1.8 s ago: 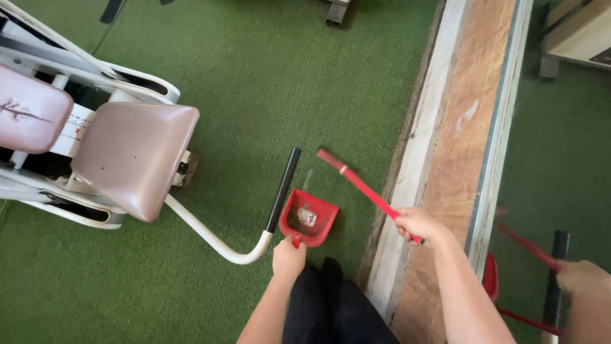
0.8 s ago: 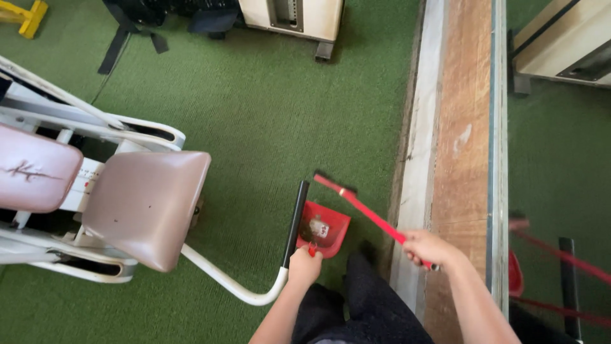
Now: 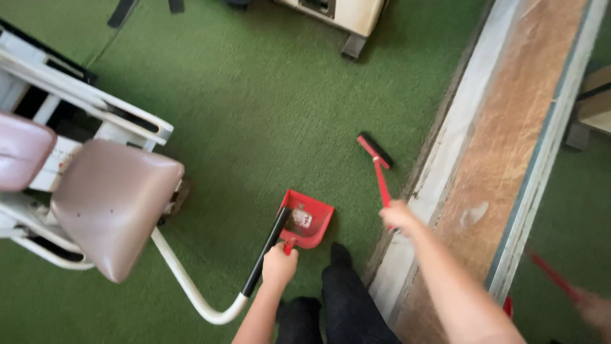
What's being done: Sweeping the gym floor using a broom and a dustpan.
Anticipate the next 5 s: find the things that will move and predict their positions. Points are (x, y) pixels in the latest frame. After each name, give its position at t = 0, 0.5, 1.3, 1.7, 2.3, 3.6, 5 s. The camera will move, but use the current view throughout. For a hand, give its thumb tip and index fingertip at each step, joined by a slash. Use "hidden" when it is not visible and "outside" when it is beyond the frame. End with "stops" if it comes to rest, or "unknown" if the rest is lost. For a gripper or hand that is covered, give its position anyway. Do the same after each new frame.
red broom with black bristles: (380, 174) (328, 233) (332, 267) (364, 228) (330, 253) (339, 169) (320, 162)
red long-handled dustpan: (305, 220) (297, 226) (301, 234) (304, 238) (304, 238) (308, 158) (269, 172)
left hand: (293, 250)/(289, 247) (295, 249)/(290, 246) (303, 257)/(295, 255) (299, 258)/(291, 254) (290, 251)/(288, 250) (304, 176)/(298, 182) (260, 192)/(259, 192)
right hand: (383, 216)/(384, 216) (359, 284)/(352, 267) (339, 326)/(341, 302) (380, 297)/(379, 273) (358, 309)/(351, 289) (369, 215)/(365, 197) (370, 173)/(356, 162)

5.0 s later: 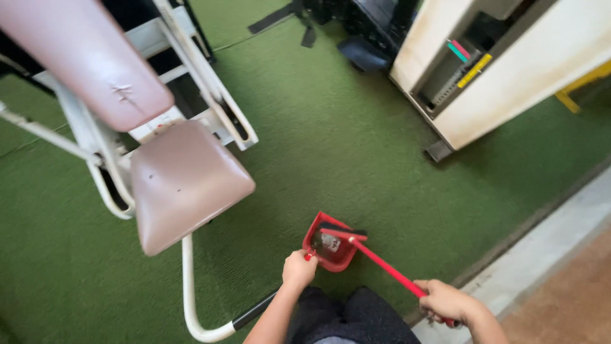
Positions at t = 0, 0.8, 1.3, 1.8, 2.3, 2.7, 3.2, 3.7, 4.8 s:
red broom with black bristles: (377, 260) (323, 166) (295, 132) (312, 188) (290, 158) (314, 204) (310, 150) (257, 258) (264, 239)
red long-handled dustpan: (329, 244) (282, 216) (290, 213) (288, 213) (285, 220) (279, 232) (233, 258) (203, 267) (213, 263)
left hand: (313, 257)/(310, 255) (295, 239)/(289, 239) (298, 241)/(292, 245) (299, 229)/(297, 237) (299, 229)/(300, 236) (288, 245)/(289, 251) (234, 276)/(232, 276) (220, 273)/(217, 278) (218, 274)/(218, 273)
right hand: (422, 303)/(411, 280) (372, 173)/(361, 168) (325, 150)/(325, 151) (365, 173)/(348, 178) (328, 170)/(329, 172) (368, 188)/(352, 189) (340, 144)/(351, 145) (289, 279)/(282, 274) (307, 248)/(300, 239)

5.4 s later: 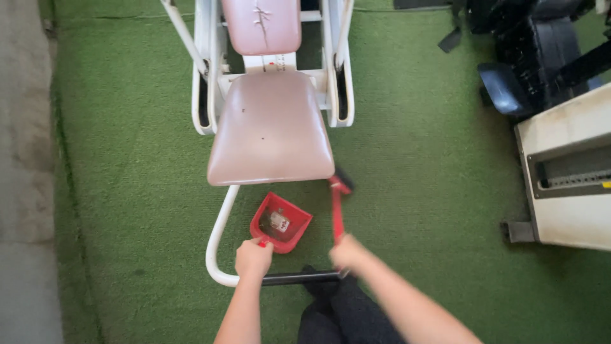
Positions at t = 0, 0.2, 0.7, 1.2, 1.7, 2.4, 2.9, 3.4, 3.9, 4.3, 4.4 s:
red broom with black bristles: (337, 208) (314, 237) (405, 206) (324, 236) (355, 268) (287, 271) (364, 245) (275, 263) (331, 234) (283, 260) (281, 262)
red long-handled dustpan: (280, 224) (285, 222) (290, 222) (283, 231) (266, 240) (258, 237) (253, 237) (249, 238) (248, 241) stops
left hand: (270, 243)/(261, 238) (271, 242)/(262, 239) (273, 247)/(264, 241) (273, 240)/(268, 239) (251, 248)/(249, 246) (251, 253)/(250, 251) (245, 252)/(245, 247) (243, 254)/(243, 250) (240, 255)/(239, 251) (234, 257)/(234, 246) (237, 260)/(239, 251)
right hand: (335, 254)/(334, 253) (337, 289)/(330, 267) (442, 249)/(432, 236) (326, 284)/(322, 267) (370, 322)/(371, 306) (281, 314)/(280, 310) (370, 293)/(368, 292) (283, 311)/(284, 290) (321, 283)/(321, 273) (286, 296)/(284, 293) (298, 303)/(294, 290)

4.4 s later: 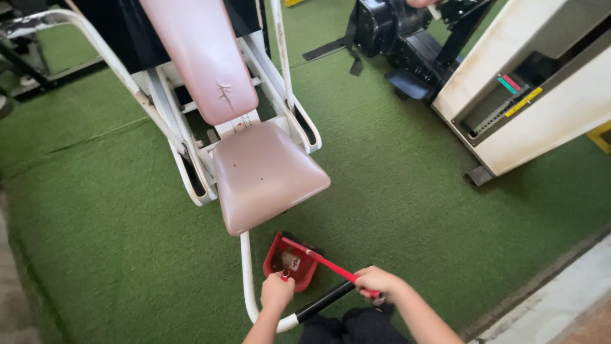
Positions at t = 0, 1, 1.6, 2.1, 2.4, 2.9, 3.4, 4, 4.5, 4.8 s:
red broom with black bristles: (327, 263) (426, 187) (426, 156) (426, 171) (458, 158) (405, 190) (419, 166) (405, 176) (415, 93) (387, 115)
red long-handled dustpan: (290, 262) (370, 205) (379, 177) (382, 177) (381, 175) (375, 172) (370, 173) (360, 179) (357, 154) (358, 148)
left hand: (289, 279)/(286, 273) (355, 217)/(347, 214) (373, 199)/(366, 195) (377, 189)/(369, 188) (376, 187)/(369, 187) (376, 182)/(373, 185) (374, 181)/(368, 185) (356, 194)/(348, 194) (356, 170)/(347, 173) (361, 165)/(351, 169)
right hand: (358, 287)/(348, 281) (444, 207)/(445, 210) (428, 192)/(429, 194) (474, 193)/(461, 191) (470, 183)/(465, 184) (437, 216)/(428, 214) (424, 200)/(421, 198) (447, 191)/(434, 190) (431, 112)/(429, 113) (403, 144)/(402, 142)

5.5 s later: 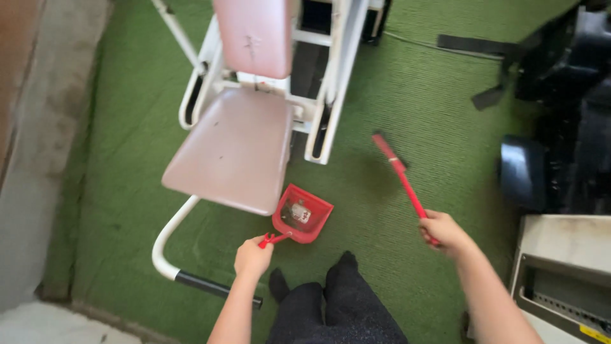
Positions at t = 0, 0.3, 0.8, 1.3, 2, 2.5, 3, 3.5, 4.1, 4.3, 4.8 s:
red broom with black bristles: (403, 179) (337, 216) (334, 240) (278, 275) (292, 260) (305, 259) (467, 205) (427, 202) (505, 194) (453, 197) (436, 177)
red long-handled dustpan: (301, 215) (287, 222) (257, 240) (229, 252) (229, 252) (258, 245) (351, 205) (398, 179) (398, 183) (395, 181) (383, 166)
left hand: (270, 243)/(265, 236) (271, 244)/(269, 241) (233, 256)/(233, 249) (222, 272)/(223, 268) (222, 272)/(223, 266) (243, 263)/(245, 250) (320, 220)/(317, 210) (370, 199)/(365, 190) (367, 190)/(362, 184) (366, 189)/(362, 184) (351, 170)/(346, 165)
right hand: (419, 226)/(411, 214) (339, 270)/(341, 273) (375, 304)/(375, 283) (295, 321)/(294, 310) (294, 295)/(295, 294) (339, 305)/(336, 289) (472, 239)/(475, 241) (410, 258)/(412, 248) (488, 238)/(487, 225) (426, 235)/(423, 232) (465, 241)/(468, 225)

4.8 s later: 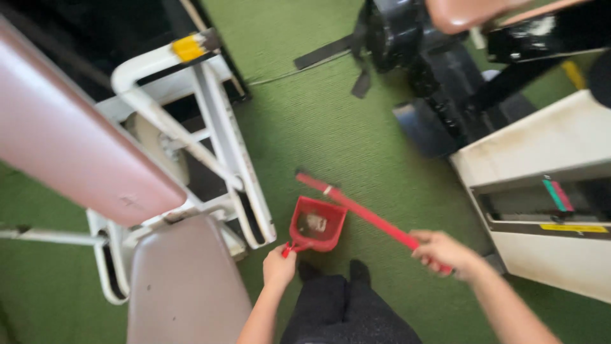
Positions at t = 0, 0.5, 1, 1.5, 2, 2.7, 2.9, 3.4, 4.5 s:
red broom with black bristles: (361, 211) (333, 198) (336, 171) (341, 123) (330, 112) (307, 149) (303, 128) (274, 96) (318, 179)
red long-handled dustpan: (316, 225) (287, 206) (287, 197) (299, 156) (297, 150) (272, 148) (267, 147) (263, 143) (276, 178)
left hand: (292, 250)/(286, 244) (277, 228)/(274, 227) (278, 213)/(273, 210) (290, 181)/(284, 182) (288, 180)/(281, 182) (273, 166)/(273, 171) (270, 163)/(271, 169) (269, 160)/(270, 166) (280, 195)/(282, 200)
right hand: (416, 256)/(411, 234) (340, 251)/(341, 241) (381, 206)/(376, 190) (358, 164)/(360, 166) (383, 113)/(370, 113) (355, 162)/(340, 156) (354, 120)/(341, 121) (308, 119)/(309, 122) (354, 219)/(349, 201)

